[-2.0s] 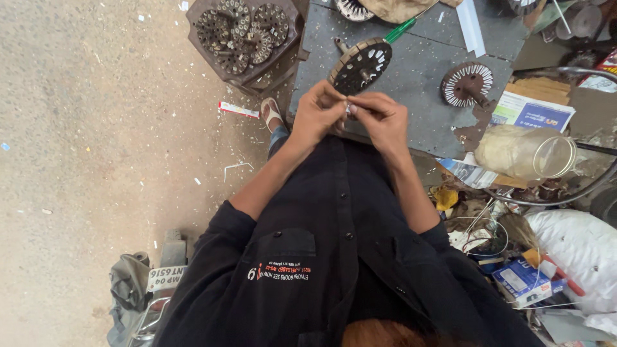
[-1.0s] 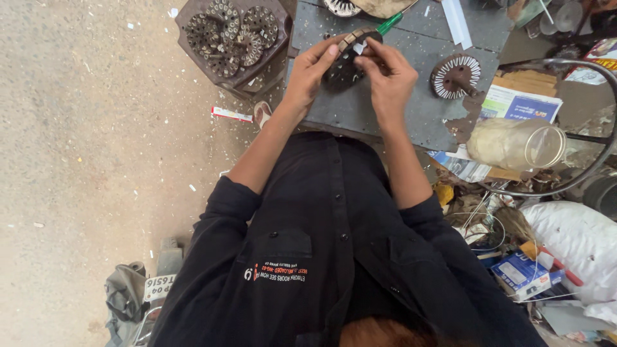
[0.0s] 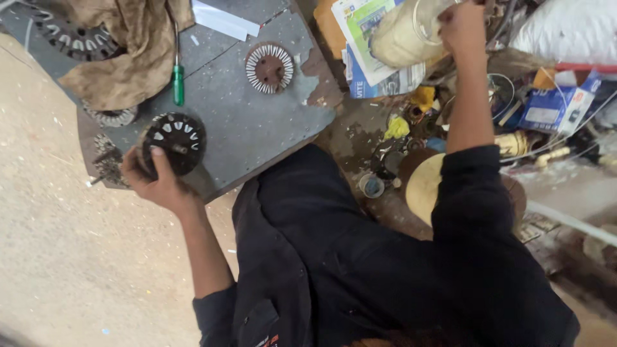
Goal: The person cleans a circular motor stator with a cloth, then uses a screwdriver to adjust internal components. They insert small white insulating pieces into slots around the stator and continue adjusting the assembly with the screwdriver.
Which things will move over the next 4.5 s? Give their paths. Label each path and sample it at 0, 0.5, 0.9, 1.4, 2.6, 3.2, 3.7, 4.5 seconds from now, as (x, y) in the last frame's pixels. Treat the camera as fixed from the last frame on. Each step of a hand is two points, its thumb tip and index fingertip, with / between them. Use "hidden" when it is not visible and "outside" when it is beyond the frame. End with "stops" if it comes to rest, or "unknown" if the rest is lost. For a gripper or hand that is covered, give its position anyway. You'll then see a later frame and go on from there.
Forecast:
dark slotted stator with shaft: (174, 145) (157, 154) (152, 158) (151, 160) (129, 194) (129, 194) (129, 194) (124, 192)
bunch of white insulating pieces: hidden hidden hidden (386, 93) (202, 158) stops
small white insulating piece: hidden hidden hidden hidden hidden (200, 176) (191, 167) (138, 171)
left hand: (159, 148)/(138, 148) (161, 157)/(134, 149) (133, 174)/(129, 156) (135, 175)/(138, 157) (173, 189)/(170, 180) (196, 186)/(193, 183) (162, 181)/(142, 174) (148, 168)/(140, 151)
right hand: (438, 20)/(440, 15) (379, 54)/(378, 46) (408, 48)/(406, 42) (399, 80)/(397, 68) (224, 142)/(218, 133) (208, 171)/(203, 165) (198, 168)/(193, 162) (143, 169)/(137, 165)

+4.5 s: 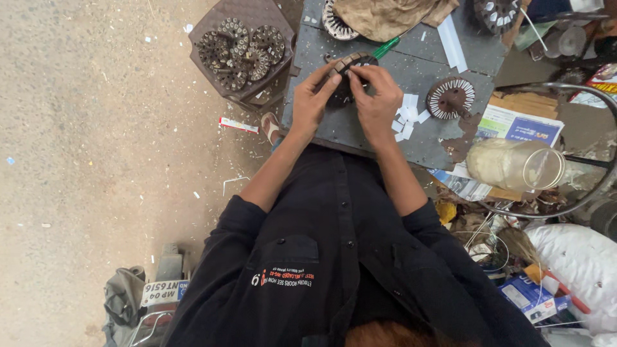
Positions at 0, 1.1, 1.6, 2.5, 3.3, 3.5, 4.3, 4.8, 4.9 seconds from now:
dark slotted stator with shaft: (349, 77) (355, 77) (361, 74) (360, 75) (360, 71) (358, 60) (359, 73) stops
left hand: (338, 78)/(339, 62) (351, 72)/(342, 53) (357, 71)/(347, 51) (332, 75)/(321, 53) (323, 70)/(309, 45) (322, 69)/(308, 44) (321, 76)/(308, 51) (363, 109)/(365, 102) (363, 114)/(365, 108)
right hand: (351, 75)/(355, 68) (389, 114)/(395, 104) (393, 115)/(395, 102) (556, 135)/outside outside outside (608, 321)/outside (361, 122)/(377, 92) (361, 125)/(375, 94)

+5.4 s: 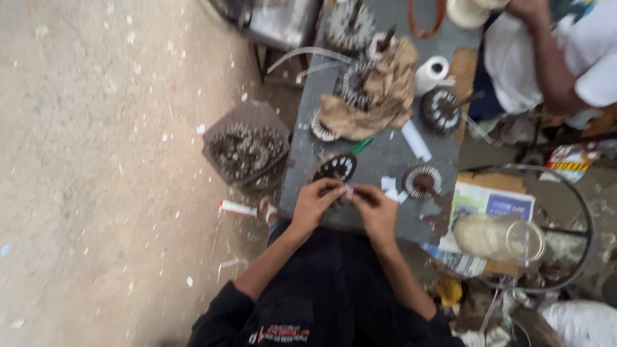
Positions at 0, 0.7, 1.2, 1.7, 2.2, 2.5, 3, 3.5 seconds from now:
small white insulating piece: (348, 192) (333, 201) (333, 168) (334, 163) hidden hidden hidden hidden
small white insulating piece: hidden hidden hidden hidden hidden (380, 180) (334, 223) (338, 194)
left hand: (344, 186)/(347, 183) (329, 197)/(325, 194) (324, 166)/(326, 158) (327, 165)/(329, 156) (334, 166)/(327, 153) (338, 167)/(329, 155) (318, 174)/(309, 161) (332, 197)/(333, 193)
right hand: (349, 191)/(352, 182) (339, 207)/(334, 194) (336, 170)/(338, 165) (338, 166)/(341, 162) (385, 181)/(389, 173) (382, 184)/(384, 174) (338, 235)/(335, 223) (342, 199)/(342, 190)

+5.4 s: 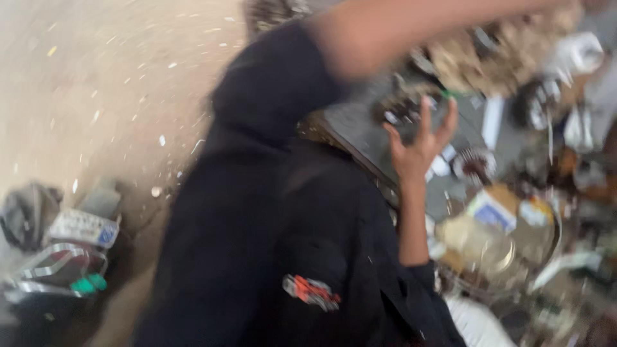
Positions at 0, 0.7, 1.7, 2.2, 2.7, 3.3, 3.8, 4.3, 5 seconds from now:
dark slotted stator with shaft: (405, 104) hidden (384, 124) (387, 124) (387, 124) (383, 122) (385, 121) (380, 121) (385, 124)
small white insulating piece: hidden hidden (415, 178) (369, 142) (353, 154) (381, 120) (387, 119) hidden hidden
small white insulating piece: hidden hidden hidden hidden hidden hidden hidden (411, 176) (359, 180)
left hand: (457, 21)/(458, 1) (427, 88)/(425, 77) (373, 121)/(374, 99) (363, 145)/(364, 139) (352, 147)/(350, 143) (374, 114)/(378, 103) (378, 109)/(382, 101) (382, 115)/(386, 97) (390, 118)/(395, 100)
right hand: (388, 127)/(424, 104) (397, 181)/(423, 163) (400, 167)/(405, 162) (371, 149)/(374, 139) (359, 159)/(362, 147) (383, 127)/(389, 122) (389, 122)/(396, 117) (407, 176)/(413, 168) (358, 198)/(359, 180)

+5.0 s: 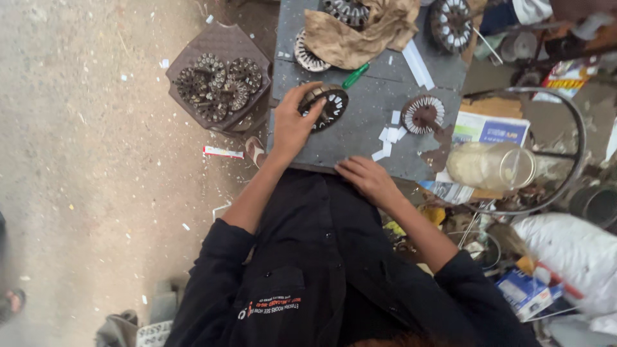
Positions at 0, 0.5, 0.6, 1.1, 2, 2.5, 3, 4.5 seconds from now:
dark slotted stator with shaft: (324, 107) (324, 100) (324, 100) (324, 100) (324, 100) (330, 102) (326, 102) (385, 66)
small white insulating piece: (338, 166) (346, 122) (337, 120) (314, 137) (319, 113) (324, 97) (323, 98) hidden
left hand: (323, 100)/(318, 82) (337, 129)/(333, 115) (331, 129)/(330, 120) (312, 133)/(310, 132) (302, 112)/(302, 106) (318, 97)/(321, 88) (318, 98)/(317, 86) (239, 121)/(236, 115)
right hand: (349, 182)/(338, 166) (351, 126)/(354, 114) (340, 125)/(341, 113) (318, 135)/(317, 127) (326, 117)/(327, 108) (328, 102)/(332, 94) (331, 100)/(334, 95) (364, 139)/(361, 129)

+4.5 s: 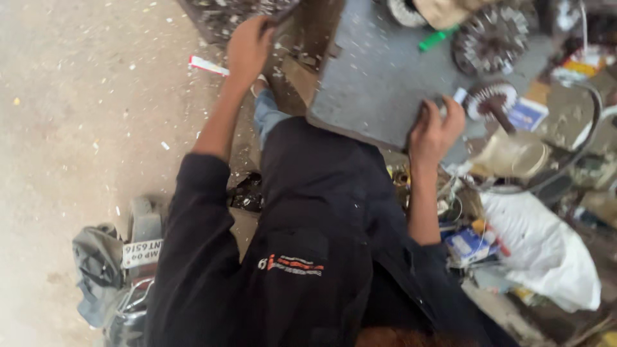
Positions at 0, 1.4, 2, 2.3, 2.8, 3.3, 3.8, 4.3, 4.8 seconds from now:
brown stator with old slot insulation: hidden outside outside outside (279, 1) (281, 6) (283, 12) (300, 0) (384, 95)
left hand: (269, 29)/(266, 18) outside outside outside outside unknown
right hand: (425, 110)/(428, 99) (387, 94)/(395, 78) (400, 92)/(408, 81) (397, 94)/(407, 83) (398, 96)/(407, 84) (399, 98)/(407, 88) (403, 96)/(412, 86) (401, 94)/(411, 81) (377, 156)/(437, 88)

